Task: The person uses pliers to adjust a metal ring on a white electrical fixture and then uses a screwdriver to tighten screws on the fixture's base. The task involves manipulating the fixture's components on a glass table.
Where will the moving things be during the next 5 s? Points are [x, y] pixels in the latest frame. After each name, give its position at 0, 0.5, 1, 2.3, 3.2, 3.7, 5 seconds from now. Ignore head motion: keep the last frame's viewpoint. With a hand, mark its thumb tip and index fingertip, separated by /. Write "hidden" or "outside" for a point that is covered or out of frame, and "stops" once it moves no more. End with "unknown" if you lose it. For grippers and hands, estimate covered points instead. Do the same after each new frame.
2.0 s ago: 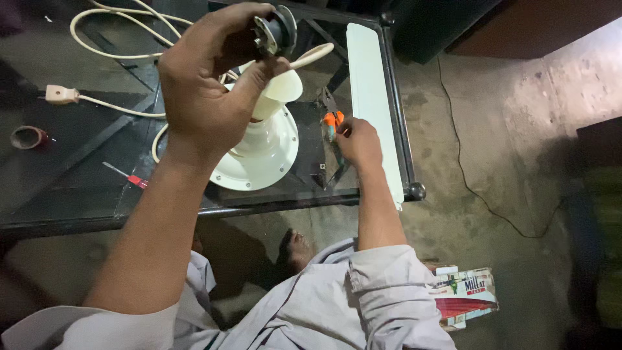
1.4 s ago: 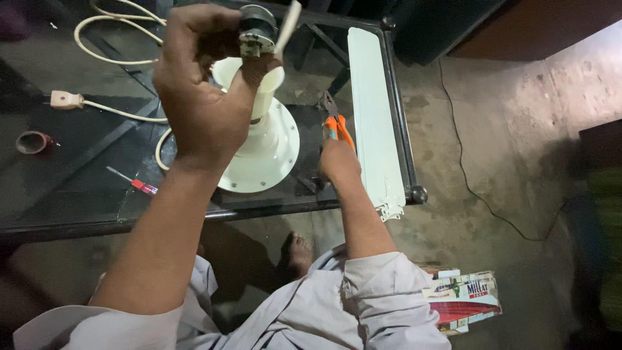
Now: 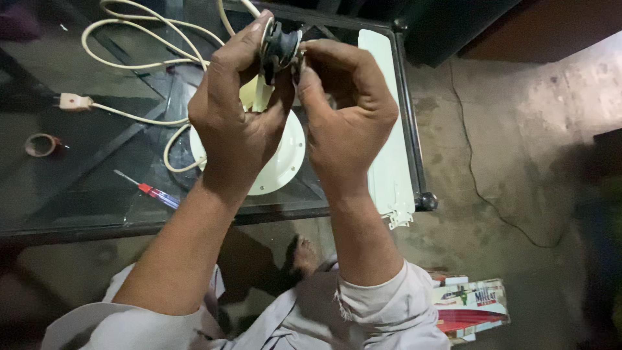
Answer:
small metal nut: [302, 58] [305, 59] [307, 59] [312, 62] stops
left hand: [305, 57]/[267, 26] [298, 69]/[270, 34] [302, 71]/[272, 35] [296, 67]/[279, 35] [305, 66]/[278, 21] [300, 73]/[276, 29] [298, 81]/[273, 33]
right hand: [305, 67]/[310, 55] [306, 74]/[313, 60] [304, 75]/[315, 64] [310, 78]/[321, 70] [311, 82]/[325, 68] [313, 81]/[327, 67] [331, 49]/[310, 86]

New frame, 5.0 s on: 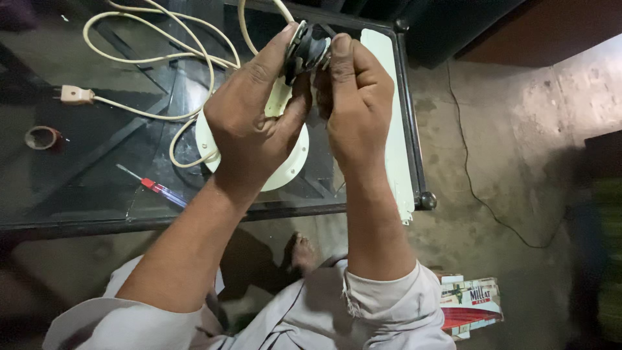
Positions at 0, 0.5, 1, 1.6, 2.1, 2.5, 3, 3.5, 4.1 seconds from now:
left hand: [308, 79]/[288, 30] [307, 77]/[289, 27] [313, 73]/[289, 20] [309, 77]/[285, 30] [308, 74]/[288, 19] [311, 75]/[290, 30] [314, 90]/[299, 28] [316, 85]/[297, 36] [312, 88]/[299, 36]
right hand: [343, 47]/[320, 83] [339, 87]/[330, 73] [337, 98]/[334, 58] [335, 100]/[337, 55] [334, 85]/[330, 62] [325, 60]/[330, 54] [352, 58]/[341, 70] [335, 64]/[341, 63] [345, 60]/[336, 75]

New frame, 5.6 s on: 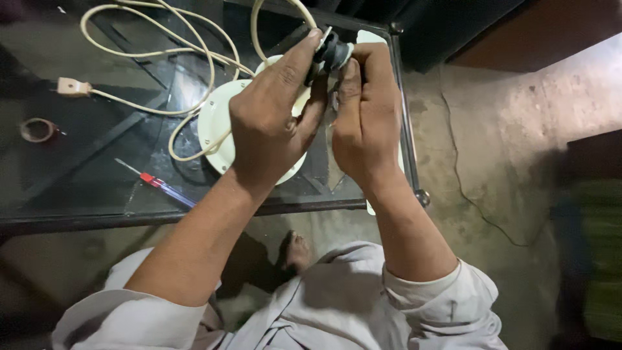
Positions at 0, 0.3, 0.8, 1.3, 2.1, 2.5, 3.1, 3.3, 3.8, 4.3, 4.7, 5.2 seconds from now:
white ceiling fan motor with downrod and cord: [279, 106] [280, 105] [279, 105] [277, 106] [274, 104] [278, 102] [271, 100] [266, 99] [262, 99] [268, 101] stops
orange and teal pliers: [344, 123] [344, 123] [344, 123] [344, 123] [344, 123] [344, 123] [345, 129] [360, 119] hidden [389, 83] [383, 81] [380, 78]
small metal nut: hidden hidden hidden hidden [320, 37] [306, 38] [303, 37] [302, 37] [302, 38] [309, 40] [314, 41] hidden
left hand: [320, 87]/[312, 40] [317, 93]/[315, 37] [317, 86]/[309, 39] [319, 86]/[309, 38] [312, 49]/[292, 12] [302, 43]/[280, 12] [295, 45]/[277, 15] [295, 44]/[280, 15] [295, 43]/[283, 6] [302, 48]/[291, 9] [297, 54]/[287, 3] [291, 57]/[279, 6]
right hand: [352, 61]/[343, 70] [360, 60]/[344, 75] [343, 67]/[340, 65] [348, 62]/[341, 72] [350, 122]/[367, 117] [334, 147]/[353, 127] [335, 143]/[348, 138] [345, 141]/[336, 133] [347, 167]/[323, 140] [386, 115]/[416, 42] [381, 118]/[401, 41] [382, 103]/[398, 33]

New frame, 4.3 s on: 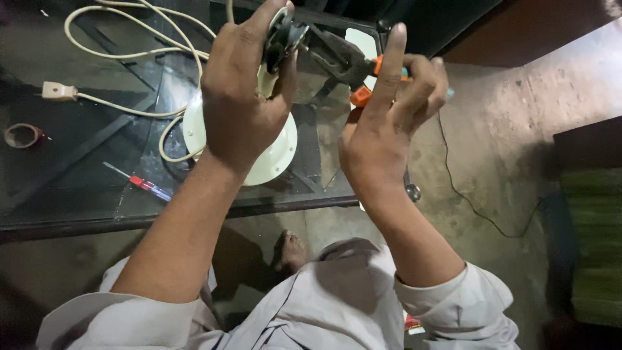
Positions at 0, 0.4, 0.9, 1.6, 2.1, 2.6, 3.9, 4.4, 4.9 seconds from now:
orange and teal pliers: [369, 81] [361, 77] [361, 76] [361, 80] [354, 106] [365, 94] [340, 144] [361, 97] [364, 96]
left hand: [290, 48]/[277, 9] [285, 54]/[272, 3] [279, 57]/[265, 7] [280, 58]/[269, 7] [284, 55]/[268, 10] [279, 53]/[265, 9] [286, 49]/[273, 16] [283, 48]/[273, 12] [284, 58]/[275, 16]
right hand: [375, 113]/[400, 41] [370, 116]/[386, 40] [370, 101]/[383, 33] [353, 64]/[361, 25] [349, 139]/[341, 114] [361, 98]/[371, 65] [337, 155]/[321, 140] [385, 141]/[387, 103] [391, 135]/[382, 102]

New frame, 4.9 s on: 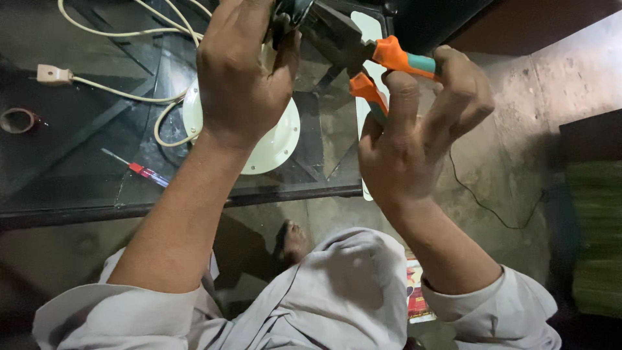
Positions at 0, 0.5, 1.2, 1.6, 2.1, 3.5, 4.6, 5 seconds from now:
orange and teal pliers: [376, 69] [373, 68] [375, 65] [357, 112] [334, 135] [329, 99] [328, 110] [381, 60]
left hand: [287, 36]/outside [290, 29]/outside [275, 35]/[267, 17] [278, 35]/[271, 25] [281, 27]/[275, 18] [264, 40]/[275, 22] [273, 32]/[269, 19] [293, 26]/[284, 9]
right hand: [398, 120]/[390, 85] [392, 105]/[399, 81] [394, 103]/[404, 24] [334, 129]/[331, 104] [345, 167]/[328, 138] [341, 132]/[316, 101] [346, 150]/[322, 110] [396, 104]/[420, 38]

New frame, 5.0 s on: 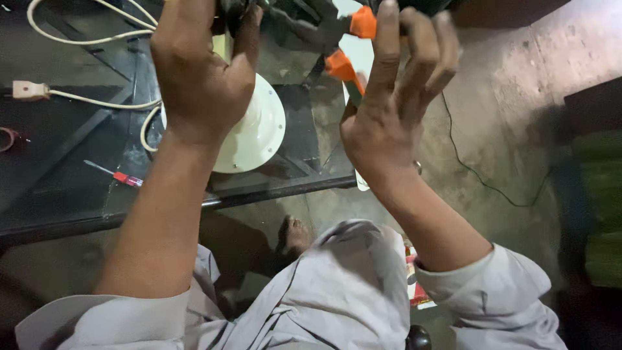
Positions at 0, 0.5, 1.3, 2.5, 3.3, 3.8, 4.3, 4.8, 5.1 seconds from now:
orange and teal pliers: [352, 45] [338, 38] [329, 41] [340, 39] [340, 40] [330, 69] [341, 41] [339, 40] [335, 53]
left hand: [252, 17]/outside [245, 25]/[228, 6] [245, 19]/outside [246, 22]/[230, 5] [246, 20]/[230, 1] [240, 21]/[226, 7] [244, 22]/[230, 3] [249, 21]/outside [242, 27]/outside
right hand: [375, 90]/[386, 17] [372, 54]/[370, 7] [353, 74]/[352, 23] [372, 78]/[364, 14] [371, 94]/[361, 27] [353, 121]/[331, 64] [381, 81]/[369, 14] [373, 81]/[365, 5] [345, 94]/[336, 43]

